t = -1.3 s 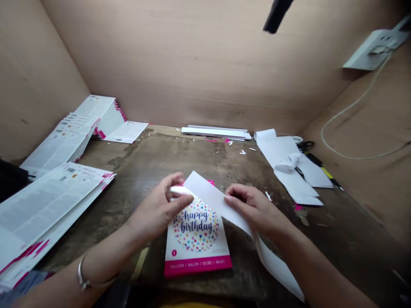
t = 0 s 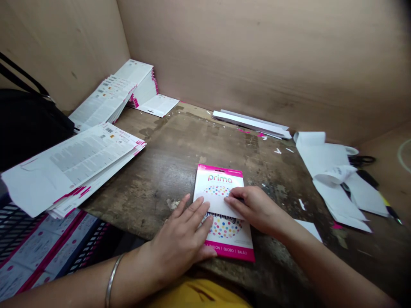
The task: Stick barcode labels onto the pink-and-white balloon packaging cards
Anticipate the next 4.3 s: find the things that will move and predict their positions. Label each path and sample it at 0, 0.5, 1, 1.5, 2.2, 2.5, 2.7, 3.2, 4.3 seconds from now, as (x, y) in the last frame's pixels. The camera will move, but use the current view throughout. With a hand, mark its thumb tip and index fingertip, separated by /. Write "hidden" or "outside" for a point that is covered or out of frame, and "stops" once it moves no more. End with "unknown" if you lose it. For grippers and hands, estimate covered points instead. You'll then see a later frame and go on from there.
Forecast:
pink-and-white Prima balloon packaging cards: (222, 209) (222, 209) (215, 209) (220, 217) (220, 220) (223, 220) (226, 221) (241, 213) (225, 215)
long white paper strip: (222, 204) (263, 216) (270, 217) (266, 227) (270, 213) (241, 222) (239, 222) (246, 209) (231, 208)
left hand: (216, 253)/(213, 221) (211, 235)/(211, 213) (222, 202)/(211, 196) (228, 211)/(212, 191) (230, 216)/(210, 189) (226, 217)/(208, 188) (227, 216)/(208, 186) (213, 196)/(227, 207) (216, 203)/(218, 204)
right hand: (226, 198)/(235, 210) (227, 227)/(219, 211) (229, 226)/(220, 212) (265, 208)/(268, 219) (238, 237)/(247, 210) (260, 221)/(251, 202) (262, 225)/(248, 211) (268, 215)/(254, 202) (249, 231)/(242, 209)

